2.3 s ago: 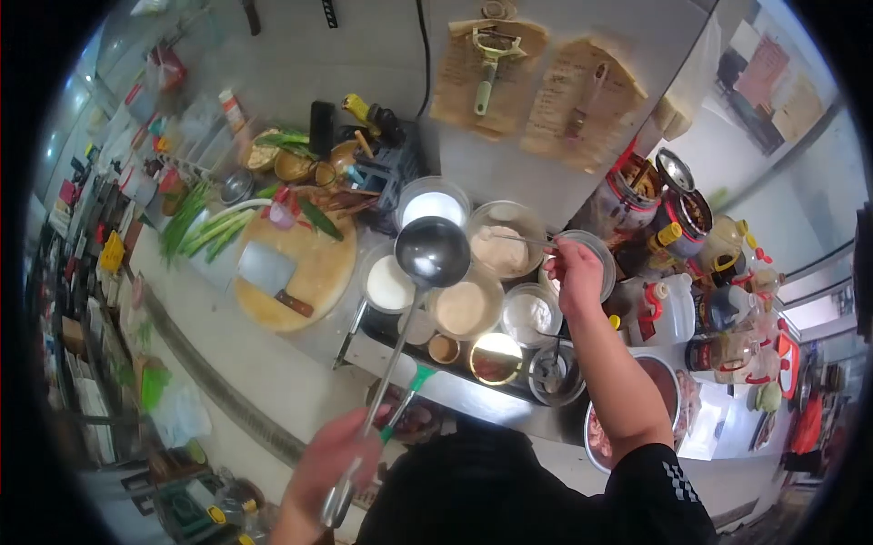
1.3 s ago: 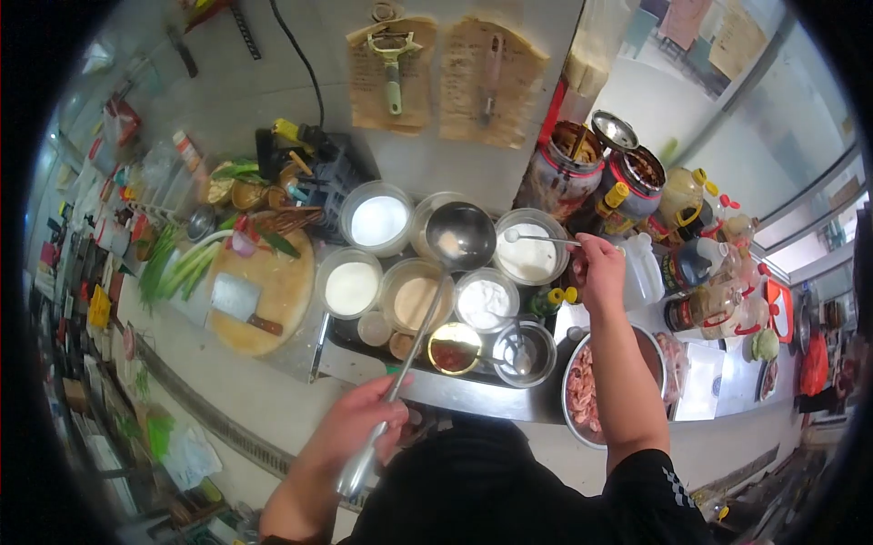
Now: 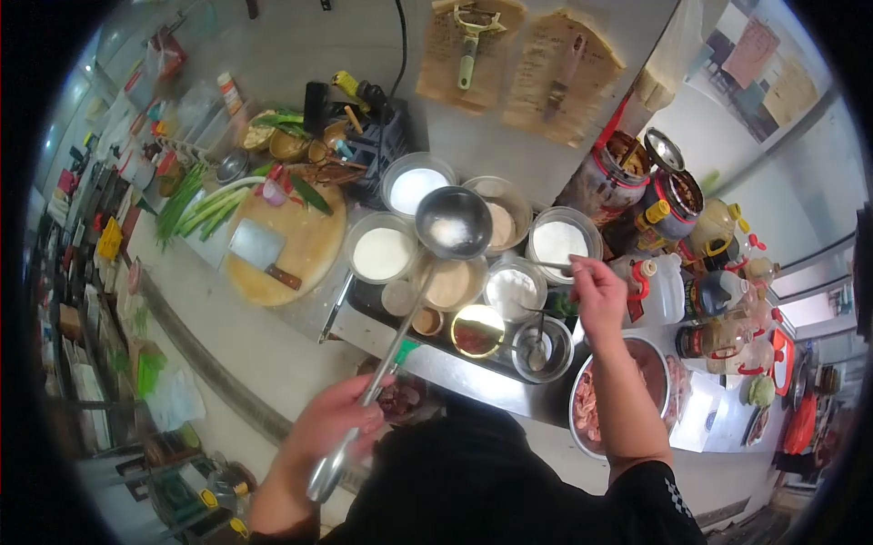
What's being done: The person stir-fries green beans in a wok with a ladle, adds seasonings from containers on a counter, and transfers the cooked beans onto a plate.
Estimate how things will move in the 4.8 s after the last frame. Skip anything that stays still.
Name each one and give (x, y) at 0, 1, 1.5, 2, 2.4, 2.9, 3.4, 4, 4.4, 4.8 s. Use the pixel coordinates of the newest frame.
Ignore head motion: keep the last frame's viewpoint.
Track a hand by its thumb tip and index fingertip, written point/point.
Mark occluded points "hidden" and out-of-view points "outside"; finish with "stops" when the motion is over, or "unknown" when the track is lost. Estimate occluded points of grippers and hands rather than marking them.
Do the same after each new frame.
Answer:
long steel wok ladle: (453, 223) (543, 315) (567, 293) (544, 277) (552, 277) (568, 275) (643, 264) (673, 243) (670, 251) (670, 258)
small metal seasoning spoon: (546, 264) (442, 265) stops
small sauce ladle with yellow-marked handle: (626, 153) (626, 153) hidden hidden hidden (634, 160) (699, 168) (707, 262) (706, 260) (704, 276)
left hand: (375, 416)/(389, 381) (398, 537)/(413, 493) (521, 528)/(508, 488) (514, 525)/(501, 483) (523, 526)/(508, 480) (531, 520)/(516, 474) (552, 483)/(557, 438) (596, 425)/(597, 382) (590, 433)/(594, 390) (594, 437)/(592, 394)
right hand: (577, 265)/(570, 259) (674, 339)/(673, 324) (634, 149)/(629, 146) (630, 156)/(627, 151) (626, 158)/(624, 157) (636, 139)/(644, 147) (735, 175)/(728, 175) (723, 313)/(734, 301) (732, 302)/(735, 291) (724, 313)/(728, 304)

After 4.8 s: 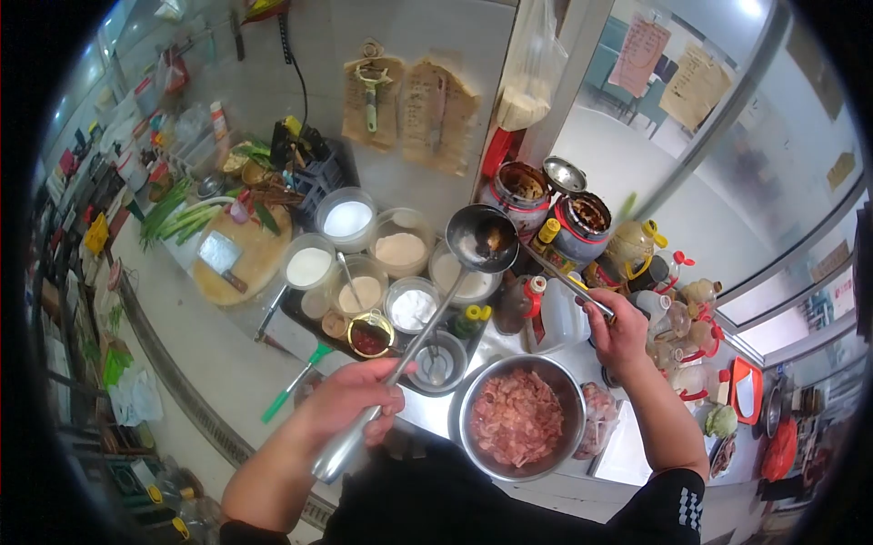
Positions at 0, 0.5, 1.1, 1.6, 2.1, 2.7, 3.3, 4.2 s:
long steel wok ladle: (482, 240) (480, 243) (482, 242) (481, 281) (647, 509) hidden hidden hidden
small sauce ladle with yellow-marked handle: (546, 264) (551, 264) (576, 227) (529, 187) hidden hidden hidden hidden
left hand: (398, 396)/(415, 366) (400, 399)/(417, 370) (400, 395)/(418, 368) (379, 471)/(397, 437) outside outside outside unknown
right hand: (589, 307)/(593, 297) (601, 299)/(604, 292) (644, 257)/(637, 255) (582, 216)/(578, 206) outside outside unknown

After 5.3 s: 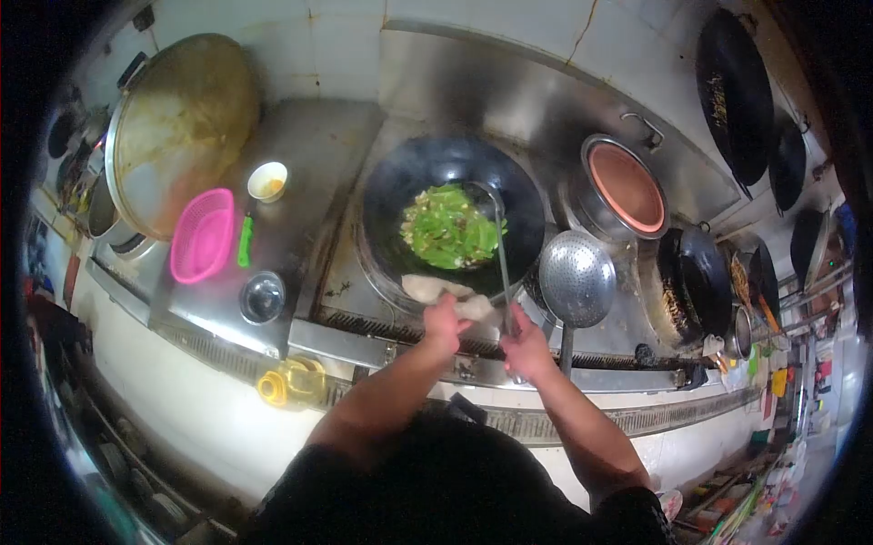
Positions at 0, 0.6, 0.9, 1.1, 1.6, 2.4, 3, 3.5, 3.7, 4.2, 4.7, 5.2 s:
long steel wok ladle: (479, 203) (449, 207) (452, 218) (439, 260) (464, 281) (458, 255) (467, 237) (465, 228) (456, 252) (471, 248) (467, 234) (459, 234)
black wok: (453, 218) (455, 219) (454, 219) (454, 224) (453, 235) (452, 241) (451, 229) (445, 248) (452, 231) (453, 233) (447, 246) (445, 246)
beige cloth: (446, 296) (448, 296) (447, 298) (447, 296) (451, 315) (442, 342) (435, 326) (430, 366) (437, 315) (438, 320) (431, 367) (427, 362)
green beans: (450, 228) (451, 232) (453, 232) (472, 227) (479, 251) (473, 224) (462, 228) (467, 216) (463, 234) (468, 234) (468, 216) (466, 215)
left hand: (451, 294)/(458, 293) (452, 293)/(457, 293) (450, 292)/(455, 289) (447, 291)/(452, 288) (445, 316)/(449, 312) (443, 336)/(450, 332) (431, 329)/(432, 322) (433, 355)/(438, 348) (431, 321)/(435, 320) (433, 330)/(435, 325) (431, 355)/(429, 347) (424, 348)/(424, 345)
right hand: (503, 341)/(512, 306) (498, 337)/(501, 300) (512, 356)/(510, 316) (556, 371)/(539, 328) (582, 401)/(569, 358) (577, 380)/(564, 339) (564, 370)/(552, 333) (567, 371)/(557, 331) (569, 378)/(558, 337) (569, 377)/(556, 342) (571, 372)/(563, 335) (577, 378)/(569, 339)

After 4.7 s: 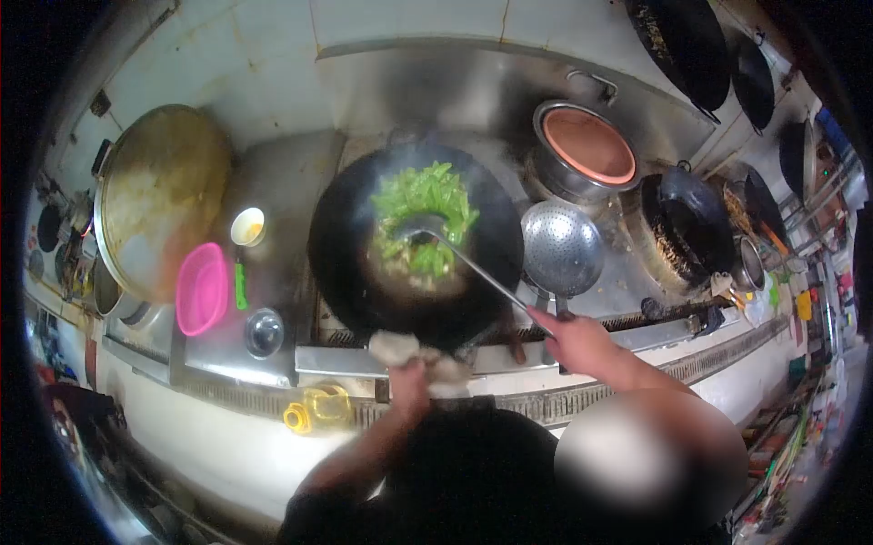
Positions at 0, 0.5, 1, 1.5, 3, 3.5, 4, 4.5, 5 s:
long steel wok ladle: (416, 229) (407, 231) (409, 250) (409, 240) (425, 199) (386, 214) (405, 200) (417, 204) (439, 159)
black wok: (416, 245) (411, 245) (411, 232) (418, 230) (414, 217) (409, 216) (412, 220) (414, 217) (428, 220)
beige cloth: (419, 362) (410, 359) (404, 318) (417, 319) (414, 294) (415, 294) (420, 295) (424, 295) (427, 298)
green beans: (424, 213) (419, 211) (416, 234) (420, 232) (412, 230) (379, 228) (387, 227) (408, 239) (429, 222)
left hand: (417, 352)/(416, 345) (406, 346)/(408, 343) (399, 321)/(402, 320) (412, 325)/(416, 322) (409, 289)/(411, 293) (413, 292)/(412, 286) (415, 295)/(412, 289) (420, 290)/(420, 289) (423, 294)/(425, 291)
right hand: (553, 341)/(536, 305) (557, 345)/(540, 307) (556, 350)/(534, 315) (549, 345)/(531, 308) (509, 338)/(510, 313) (472, 305)/(455, 302) (465, 328)/(462, 319) (509, 348)/(519, 331) (543, 339)/(535, 326)

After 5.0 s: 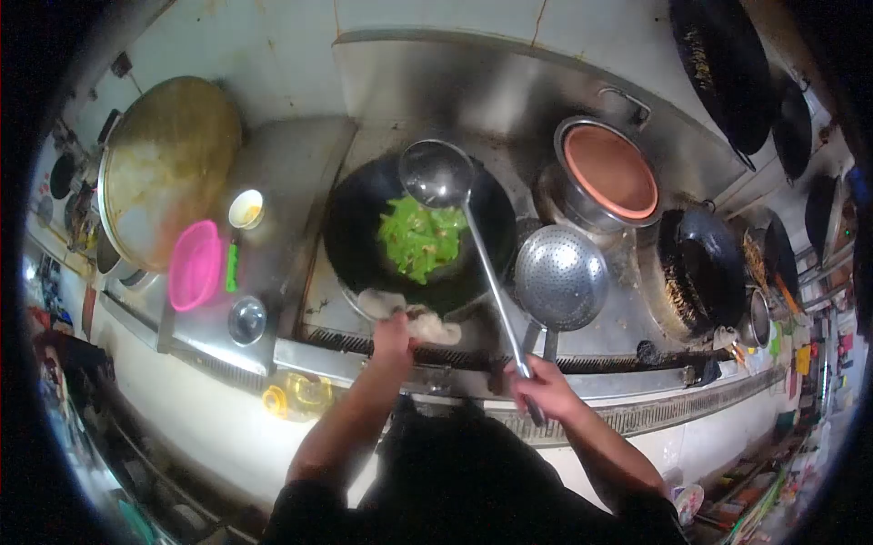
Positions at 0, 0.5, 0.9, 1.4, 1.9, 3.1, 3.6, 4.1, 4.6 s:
long steel wok ladle: (436, 173) (632, 155) (634, 167) (588, 172) (426, 253) (434, 191) (384, 207) (412, 219) (370, 204)
green beans: (421, 236) (430, 229) (431, 229) (418, 237) (403, 237) (413, 237) (390, 243) (404, 246) (393, 238)
right hand: (518, 385)/(512, 369) (640, 291)/(639, 274) (652, 281)/(651, 269) (689, 316)/(659, 293) (531, 403)/(518, 371) (487, 318)/(491, 282) (491, 345)/(484, 311) (478, 339)/(480, 311) (480, 350)/(475, 305)

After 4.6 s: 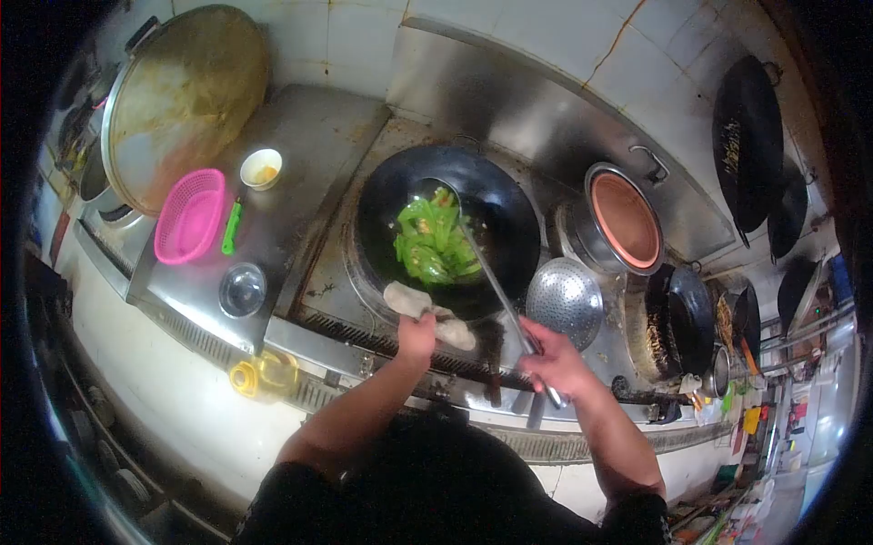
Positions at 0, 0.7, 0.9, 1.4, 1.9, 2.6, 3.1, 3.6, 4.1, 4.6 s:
long steel wok ladle: (435, 203) (429, 219) (444, 213) (449, 233) (434, 195) (467, 217) (457, 230) (469, 222) (473, 215) (477, 255)
right hand: (521, 365)/(517, 322) (518, 363)/(506, 329) (535, 382)/(531, 336) (496, 356)/(493, 336) (515, 382)/(517, 337) (507, 371)/(514, 329) (522, 396)/(523, 350) (484, 360)/(492, 322) (501, 326)/(497, 306) (517, 380)/(514, 352)

